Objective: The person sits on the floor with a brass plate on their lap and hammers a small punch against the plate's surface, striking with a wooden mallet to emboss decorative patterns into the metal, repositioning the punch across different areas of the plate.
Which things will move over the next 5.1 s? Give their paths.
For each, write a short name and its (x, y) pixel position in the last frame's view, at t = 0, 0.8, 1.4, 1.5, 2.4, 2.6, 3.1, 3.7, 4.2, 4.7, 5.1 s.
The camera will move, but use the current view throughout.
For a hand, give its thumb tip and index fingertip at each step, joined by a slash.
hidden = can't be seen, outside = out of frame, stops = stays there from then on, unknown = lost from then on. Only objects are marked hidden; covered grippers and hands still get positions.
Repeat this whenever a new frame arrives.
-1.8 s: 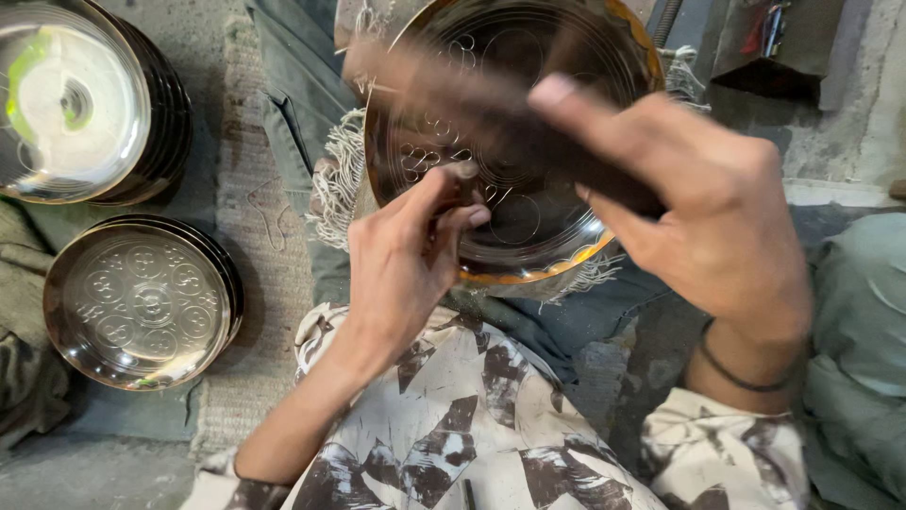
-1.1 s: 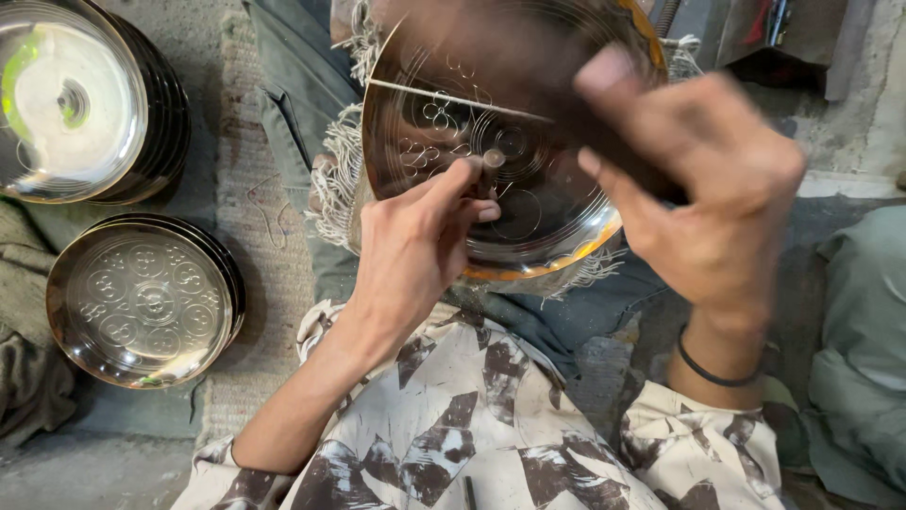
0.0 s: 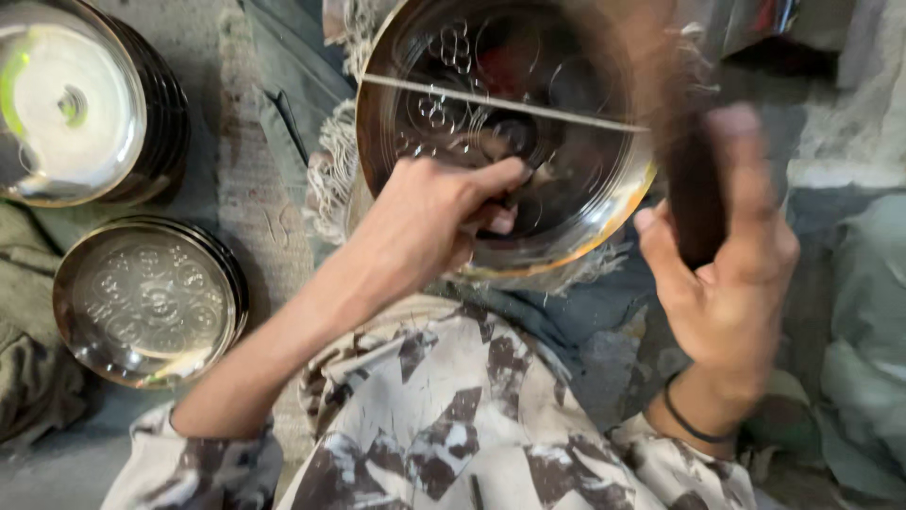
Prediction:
wooden mallet: (679, 120) (626, 247) (602, 285) (639, 260) (673, 71) (545, 72) (567, 150) (619, 208) (719, 230) (631, 220) (635, 216)
small metal punch: (521, 181) (551, 242) (539, 275) (539, 261) (469, 175) (483, 172) (509, 179) (562, 226) (568, 240) (560, 227) (547, 199)
left hand: (490, 218)/(516, 185) (488, 239)/(561, 226) (490, 264)/(523, 271) (472, 251)/(520, 255) (468, 203)/(467, 163) (478, 203)/(483, 165) (489, 209)/(509, 176) (489, 248)/(585, 211) (500, 237)/(587, 227) (490, 245)/(564, 215) (480, 226)/(541, 183)
right hand: (639, 219)/(680, 128) (599, 297)/(665, 267) (580, 299)/(610, 279) (580, 294)/(666, 273) (632, 142)/(650, 56) (644, 178)/(581, 98) (646, 218)/(609, 121) (620, 265)/(666, 223) (637, 274)/(746, 250) (618, 267)/(677, 222) (619, 271)/(685, 213)

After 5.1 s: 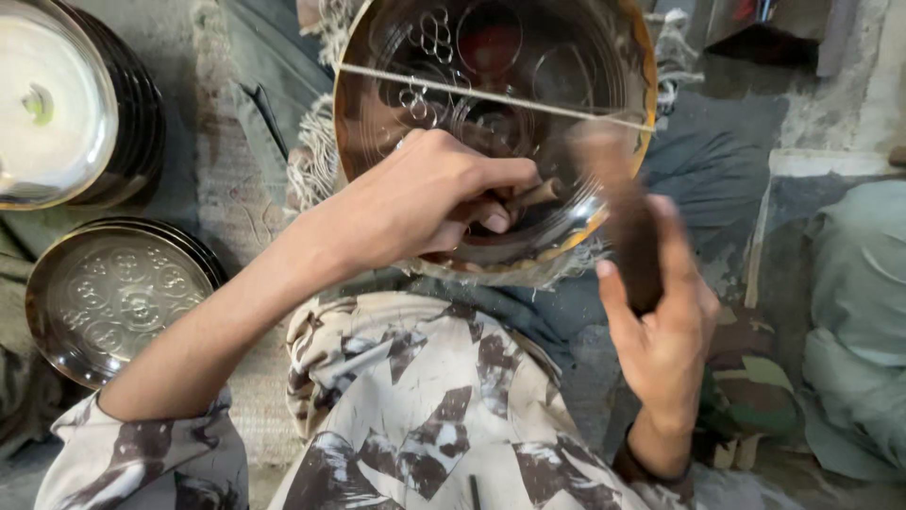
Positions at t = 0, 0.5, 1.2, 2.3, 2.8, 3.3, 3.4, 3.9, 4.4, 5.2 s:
wooden mallet: (620, 213) (712, 241) (577, 159) (493, 138) (509, 70) (549, 151) (575, 169) (597, 222) (767, 191) (517, 74)
small metal punch: (532, 197) (551, 229) (506, 171) (451, 183) (477, 157) (501, 182) (513, 193) (514, 189) (437, 174) (464, 158)
left hand: (467, 225)/(526, 181) (509, 230)/(576, 210) (460, 219)/(501, 170) (446, 193)/(455, 170) (453, 202)/(473, 161) (453, 219)/(510, 169) (482, 217)/(519, 181) (482, 224)/(517, 183) (442, 197)/(438, 157) (443, 199)/(450, 176)
right hand: (606, 267)/(669, 208) (617, 274)/(720, 256) (624, 228)/(628, 148) (614, 159)/(541, 60) (589, 143)/(538, 27) (606, 219)/(607, 127) (624, 201)/(654, 123) (607, 265)/(642, 208) (678, 211)/(696, 205) (585, 146)/(561, 47)

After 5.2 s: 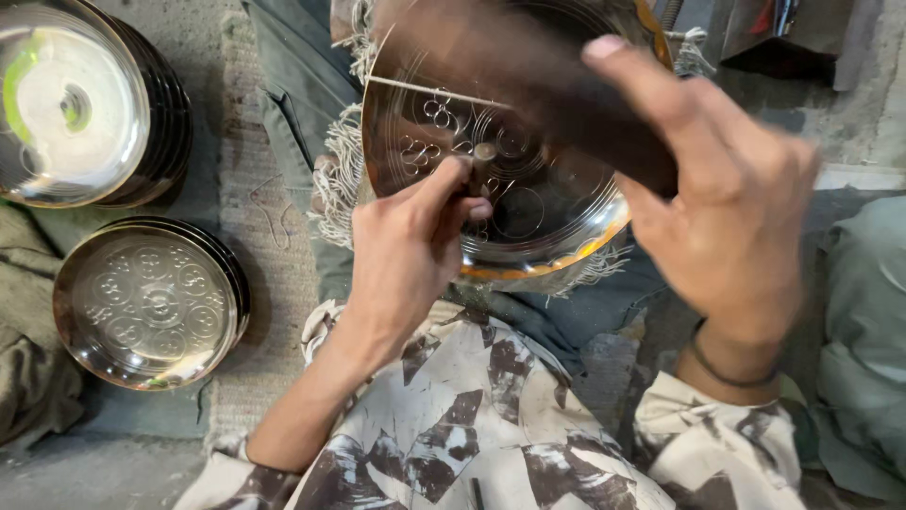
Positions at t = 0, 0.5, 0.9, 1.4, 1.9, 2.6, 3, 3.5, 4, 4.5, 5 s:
wooden mallet: (538, 85) (687, 194) (701, 219) (608, 236) (685, 172) (505, 111) (469, 121) (519, 155) (706, 172) (793, 301) (739, 195)
small metal punch: (481, 164) (535, 188) (548, 229) (549, 233) (542, 210) (488, 163) (460, 174) (439, 191) (543, 181) (563, 213) (553, 214)
left hand: (459, 205)/(467, 182) (505, 217)/(546, 180) (499, 231)/(542, 227) (493, 237)/(533, 229) (486, 232)/(557, 200) (450, 207)/(473, 158) (459, 203)/(454, 172) (460, 204)/(437, 176) (499, 206)/(556, 166) (511, 221)/(566, 202) (478, 227)/(565, 197)
right hand: (603, 155)/(584, 60) (621, 282)/(692, 222) (619, 295)/(709, 252) (602, 289)/(670, 253) (618, 258)/(656, 206) (594, 157)/(567, 59) (604, 175)/(522, 93) (652, 220)/(595, 125) (634, 268)/(723, 219) (692, 282)/(850, 279) (617, 265)/(656, 239)

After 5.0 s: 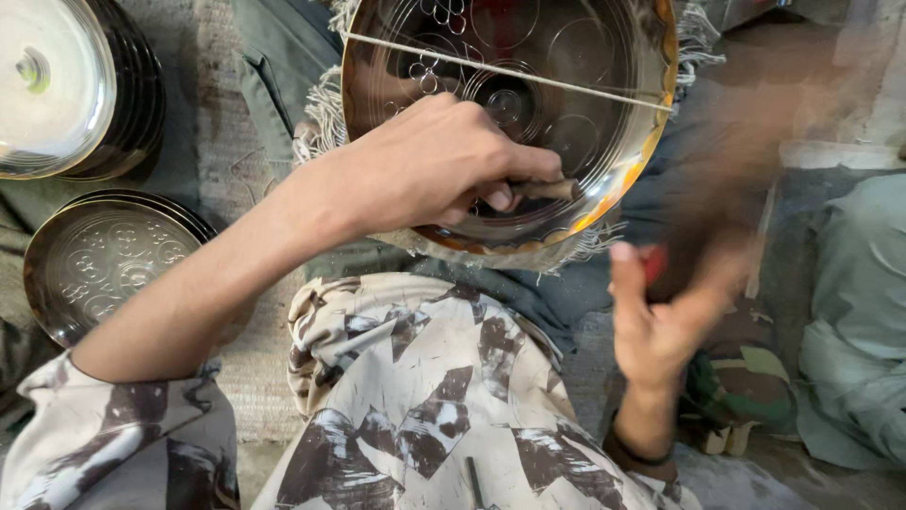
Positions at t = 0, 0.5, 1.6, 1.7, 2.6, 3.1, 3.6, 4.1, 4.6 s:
wooden mallet: (736, 170) (550, 110) (467, 103) (518, 53) (744, 134) (657, 189) (595, 147) (528, 90) (579, 58)
small metal punch: (546, 188) (508, 146) (446, 150) (456, 139) (538, 152) (558, 186) (543, 166) (478, 135) (449, 136)
left hand: (469, 203)/(559, 171) (450, 188)/(494, 146) (450, 164)/(446, 142) (451, 162)/(458, 130) (480, 179)/(545, 134) (510, 184)/(552, 169) (488, 184)/(544, 147) (460, 171)/(483, 128) (455, 159)/(444, 112)
right hand: (610, 242)/(651, 216) (626, 176)/(662, 105) (584, 137)/(522, 21) (584, 134)/(507, 14) (632, 228)/(758, 170) (614, 241)/(680, 198) (619, 220)/(688, 152) (615, 161)/(609, 81) (601, 129)/(643, 25)

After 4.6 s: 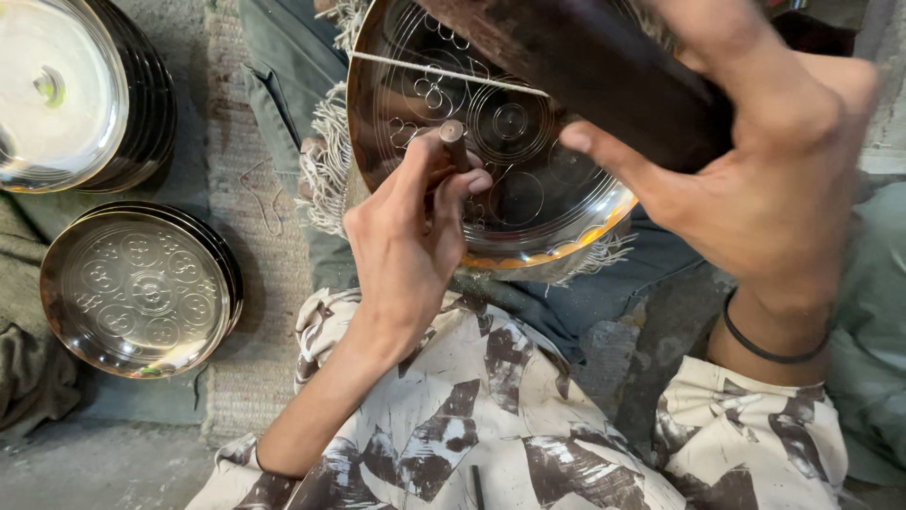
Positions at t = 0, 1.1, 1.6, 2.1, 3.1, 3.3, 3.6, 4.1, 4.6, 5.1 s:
wooden mallet: (587, 71) (516, 111) (593, 79) (591, 170) (765, 82) (769, 81) (801, 128) (782, 165) (735, 210) (802, 190)
small metal punch: (456, 147) (482, 153) (513, 137) (510, 168) (445, 92) (465, 87) (456, 64) (588, 189) (588, 215) (581, 188)
left hand: (462, 171)/(451, 124) (476, 174)/(484, 145) (489, 171)/(497, 152) (505, 189)/(521, 162) (457, 96)/(458, 94) (480, 100)/(470, 88) (509, 146)/(503, 93) (500, 205)/(585, 181) (539, 216)/(584, 196) (498, 213)/(580, 176)
right hand: (610, 140)/(653, 39) (620, 170)/(583, 54) (629, 177)/(618, 91) (646, 214)/(672, 149) (672, 136)/(757, 95) (667, 138)/(746, 102) (689, 185)/(751, 166) (671, 210)/(724, 190) (689, 219)/(781, 192) (676, 215)/(728, 146)

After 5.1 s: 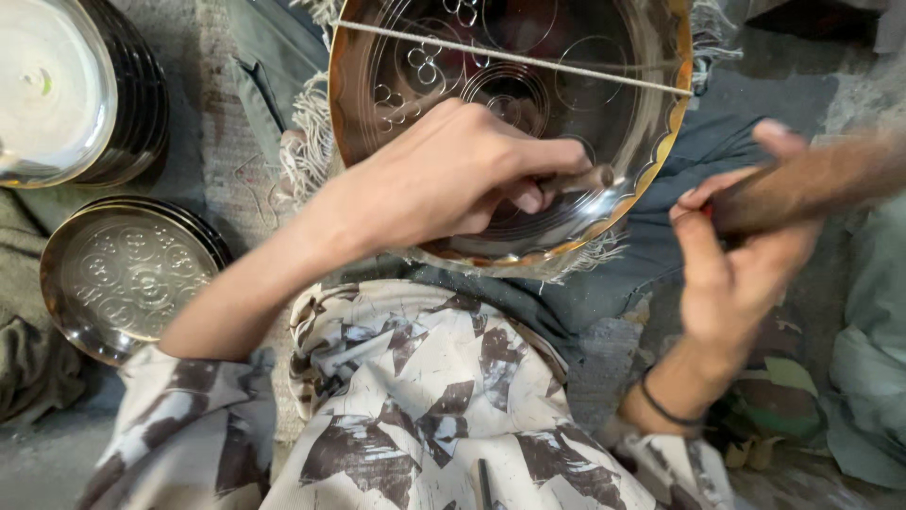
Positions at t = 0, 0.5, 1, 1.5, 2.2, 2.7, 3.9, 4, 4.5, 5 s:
wooden mallet: (814, 184) (613, 119) (629, 29) (602, 38) (652, 196) (670, 188) (718, 294) (670, 253) (776, 251) (640, 212)
small metal punch: (578, 181) (493, 152) (480, 150) (492, 151) (581, 202) (529, 143) (582, 232) (582, 232) (577, 217) (576, 209)
left hand: (492, 207)/(577, 169) (492, 175)/(512, 115) (490, 177)/(478, 138) (478, 184)/(493, 138) (516, 208)/(607, 177) (502, 169)/(536, 130) (520, 208)/(609, 219) (526, 211)/(607, 219) (519, 209)/(589, 201) (513, 206)/(553, 195)
right hand: (680, 210)/(735, 137) (720, 148)/(652, 32) (736, 105)/outside (713, 92)/(610, 15) (665, 201)/(729, 143) (645, 229)/(689, 177) (656, 245)/(764, 232) (628, 257)/(716, 231) (630, 255)/(756, 223) (633, 249)/(710, 213)

